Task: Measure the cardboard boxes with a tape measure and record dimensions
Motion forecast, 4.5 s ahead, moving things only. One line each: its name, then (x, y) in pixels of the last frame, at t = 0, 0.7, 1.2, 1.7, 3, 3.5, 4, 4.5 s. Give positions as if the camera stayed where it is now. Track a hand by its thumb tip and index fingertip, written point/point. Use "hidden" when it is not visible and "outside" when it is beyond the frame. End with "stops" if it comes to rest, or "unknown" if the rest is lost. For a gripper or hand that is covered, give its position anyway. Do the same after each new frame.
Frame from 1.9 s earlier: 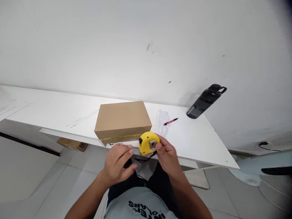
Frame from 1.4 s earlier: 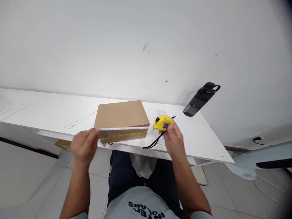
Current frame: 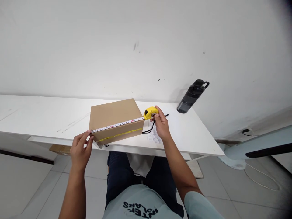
brown cardboard box with yellow tape: (116, 120) (116, 120) (119, 121) (119, 119) (118, 117) (126, 116) stops
yellow tape measure: (151, 113) (155, 152) (126, 161) hidden (140, 137) (149, 135) (147, 141) (165, 113)
left hand: (90, 137)/(89, 131) (146, 161)/(140, 148) (101, 133)/(104, 113) (109, 109)/(107, 104) (104, 111)/(102, 107) (126, 163)/(124, 155) (134, 155)/(137, 159) (87, 119)/(88, 116)
right hand: (156, 113)/(154, 106) (160, 145)/(153, 142) (124, 151)/(118, 148) unknown

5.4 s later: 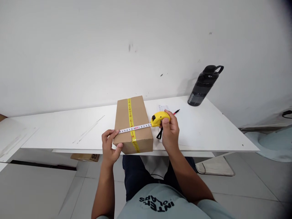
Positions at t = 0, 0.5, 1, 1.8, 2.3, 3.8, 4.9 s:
yellow tape measure: (160, 119) (163, 137) (183, 162) (169, 138) stops
red and black pen: (176, 113) (176, 113) (176, 113) (171, 114) (191, 116) (187, 112) (187, 113)
left hand: (120, 142)/(118, 130) (128, 153)/(127, 154) (189, 178)/(178, 150) (176, 143)/(171, 135) stops
right hand: (164, 117)/(163, 111) (167, 135)/(171, 119) (191, 155)/(181, 154) (180, 112)/(178, 111) (177, 110)/(176, 111) (177, 116)/(177, 119) (178, 117)/(177, 119)

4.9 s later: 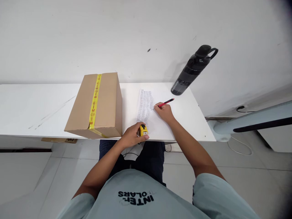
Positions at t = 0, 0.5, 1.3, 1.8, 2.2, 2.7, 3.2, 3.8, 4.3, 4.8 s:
yellow tape measure: (143, 130) (144, 131) (144, 131) (123, 166) (106, 181) (114, 167) (139, 120) (125, 118) (127, 119) (124, 139)
red and black pen: (164, 103) (165, 103) (172, 104) (154, 112) (145, 116) stops
left hand: (148, 137)/(145, 126) (148, 139)/(146, 126) (148, 138)/(145, 126) (134, 185)/(123, 156) (116, 201)/(99, 175) (92, 175)/(93, 176) (32, 136)/(31, 131) (64, 136)/(63, 125) (72, 135)/(64, 123) (74, 147)/(70, 148)
right hand: (155, 107)/(154, 109) (155, 107)/(155, 109) (162, 102)/(160, 102) (161, 110)/(157, 104) (117, 174)/(105, 165) (111, 172)/(118, 158) (132, 124)/(145, 107) (119, 124)/(130, 107) (120, 124)/(130, 108) (117, 144)/(129, 126)

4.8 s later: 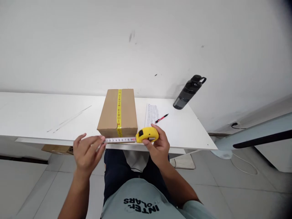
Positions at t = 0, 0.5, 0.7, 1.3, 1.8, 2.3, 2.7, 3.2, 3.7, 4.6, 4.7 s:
brown cardboard box with yellow tape: (119, 113) (119, 113) (119, 113) (110, 117) (111, 125) (114, 121) stops
yellow tape measure: (147, 135) (145, 150) (147, 151) (158, 151) (153, 150) (151, 158) (144, 161) (145, 159) (176, 141) (154, 125) (154, 124)
left hand: (104, 141)/(106, 139) (134, 157)/(136, 154) (145, 159)/(143, 148) (107, 137)/(105, 132) (82, 131)/(78, 124) (142, 170)/(144, 159) (134, 171)/(137, 163) (135, 169)/(132, 158) (67, 138)/(65, 135) (75, 129)/(78, 121) (79, 128)/(78, 121)
right hand: (142, 139)/(150, 126) (143, 150)/(145, 144) (146, 149)/(146, 148) (158, 148)/(158, 149) (154, 147)/(154, 147) (150, 160)/(152, 152) (140, 162)/(143, 157) (147, 158)/(148, 154) (178, 141)/(177, 136) (153, 129)/(158, 117) (153, 129)/(158, 117)

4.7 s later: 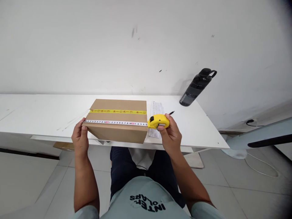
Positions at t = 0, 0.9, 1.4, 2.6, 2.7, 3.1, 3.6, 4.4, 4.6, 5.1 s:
brown cardboard box with yellow tape: (117, 120) (117, 120) (117, 120) (117, 120) (117, 120) (117, 118) (121, 128) (120, 124) (123, 120) (127, 117)
yellow tape measure: (158, 122) (162, 125) (159, 122) (152, 155) (147, 157) (139, 159) (149, 173) (148, 156) (147, 159) (154, 156)
left hand: (85, 127)/(84, 120) (85, 126)/(83, 120) (86, 123)/(85, 118) (143, 160)/(139, 145) (130, 151)/(121, 139) (100, 133)/(97, 129) (93, 125)/(89, 121) (125, 170)/(111, 156) (114, 162)/(107, 147) (146, 182)/(143, 163)
right hand: (158, 127)/(163, 115) (161, 131)/(168, 119) (158, 129)/(163, 117) (154, 155)/(153, 145) (149, 158)/(151, 140) (140, 161)/(141, 137) (154, 180)/(141, 146) (153, 157)/(147, 132) (150, 159)/(144, 135) (159, 159)/(150, 149)

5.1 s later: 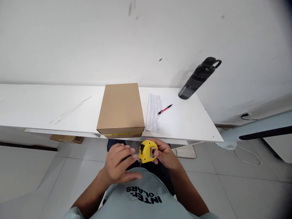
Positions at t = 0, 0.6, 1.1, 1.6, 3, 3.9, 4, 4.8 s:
yellow tape measure: (148, 151) (153, 141) (165, 123) (155, 117) (154, 116) (155, 123) (154, 130) (152, 146)
left hand: (139, 177)/(136, 158) (120, 153)/(118, 149) (78, 126)/(76, 124) (80, 127)/(81, 121) (97, 131)/(99, 123) (101, 136)/(100, 136) (106, 142)/(105, 144) (159, 157)/(154, 137)
right hand: (153, 154)/(144, 143) (157, 146)/(150, 132) (169, 128)/(171, 117) (160, 122)/(160, 110) (159, 121)/(157, 110) (162, 128)/(160, 117) (162, 132)/(160, 121) (166, 123)/(162, 119)

